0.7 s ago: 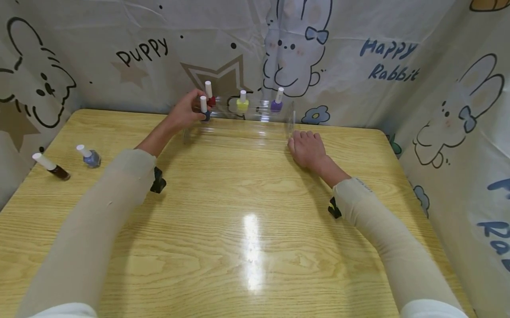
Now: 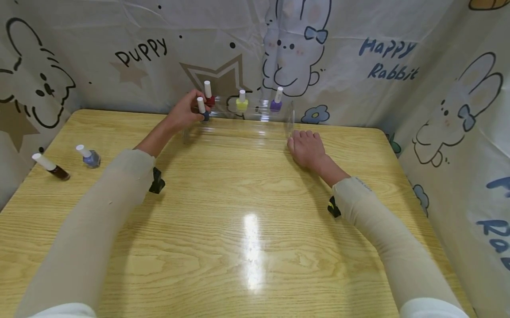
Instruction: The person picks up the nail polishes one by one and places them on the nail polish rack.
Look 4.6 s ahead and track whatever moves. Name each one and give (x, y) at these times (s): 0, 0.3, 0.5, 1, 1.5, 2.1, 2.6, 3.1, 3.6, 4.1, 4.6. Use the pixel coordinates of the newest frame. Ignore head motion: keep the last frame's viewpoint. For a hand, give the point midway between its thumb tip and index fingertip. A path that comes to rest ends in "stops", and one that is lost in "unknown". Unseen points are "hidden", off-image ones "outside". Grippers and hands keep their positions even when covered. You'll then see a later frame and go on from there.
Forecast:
left hand: (206, 111) (205, 110) (205, 109) (202, 109) (187, 106) (154, 105) (113, 108) (86, 121) (89, 132) (88, 138) (96, 147)

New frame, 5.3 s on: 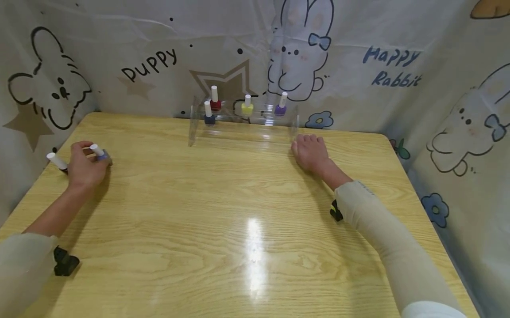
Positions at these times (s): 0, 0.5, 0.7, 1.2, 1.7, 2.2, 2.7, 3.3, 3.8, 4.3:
light periwinkle blue nail polish bottle: (101, 155) (104, 155) (105, 155) (105, 155) (109, 153) (125, 142) (152, 138) (173, 136) (189, 132) (205, 129)
left hand: (105, 151) (104, 151) (105, 150) (107, 151) (109, 147) (125, 138) (152, 133) (173, 131) (189, 129) (206, 126)

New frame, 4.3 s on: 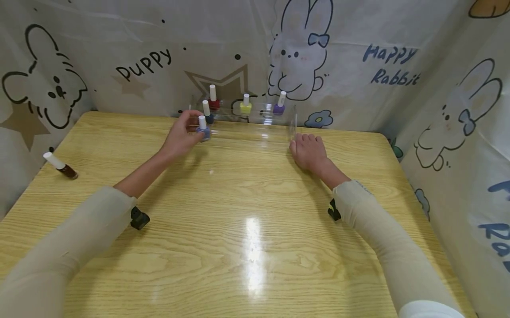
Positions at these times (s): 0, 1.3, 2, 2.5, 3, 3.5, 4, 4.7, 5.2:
light periwinkle blue nail polish bottle: (204, 129) (239, 115) (242, 113) (241, 114) (243, 116) (245, 117) (246, 120) stops
left hand: (204, 125) (239, 112) (242, 110) (240, 111) (242, 114) (244, 116) (244, 118) stops

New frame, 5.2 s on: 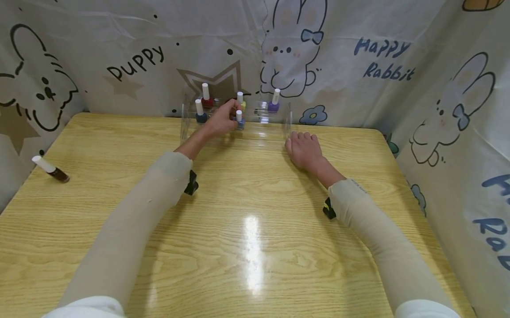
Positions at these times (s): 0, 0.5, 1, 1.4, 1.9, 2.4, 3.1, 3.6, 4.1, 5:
left hand: (238, 119) (237, 118) (233, 117) (224, 117) (195, 118) (143, 118) (67, 135) (49, 140) (40, 143) (52, 155)

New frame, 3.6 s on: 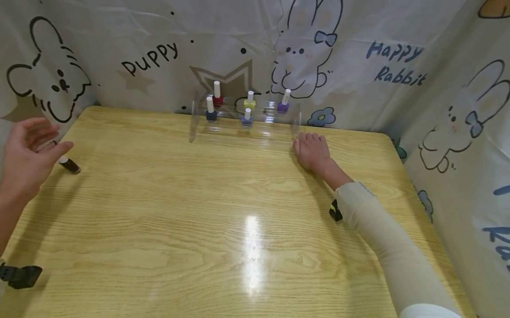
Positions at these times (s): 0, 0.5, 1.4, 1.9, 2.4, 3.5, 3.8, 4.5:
dark brown nail polish bottle: (65, 162) (65, 162) (64, 159) (65, 159) (72, 159) (80, 155) (87, 149) (120, 137)
left hand: (64, 132) (55, 135) (65, 147) (68, 149) (76, 152) (84, 151) (89, 145) (122, 134)

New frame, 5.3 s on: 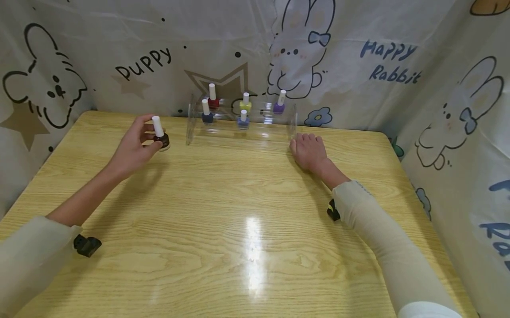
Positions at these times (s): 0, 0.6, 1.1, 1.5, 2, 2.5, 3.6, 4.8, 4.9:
dark brown nail polish bottle: (160, 133) (201, 125) (236, 120) (254, 118) (271, 116) (277, 114) (277, 117) stops
left hand: (162, 130) (202, 122) (237, 118) (255, 116) (270, 115) (276, 113) (277, 116) stops

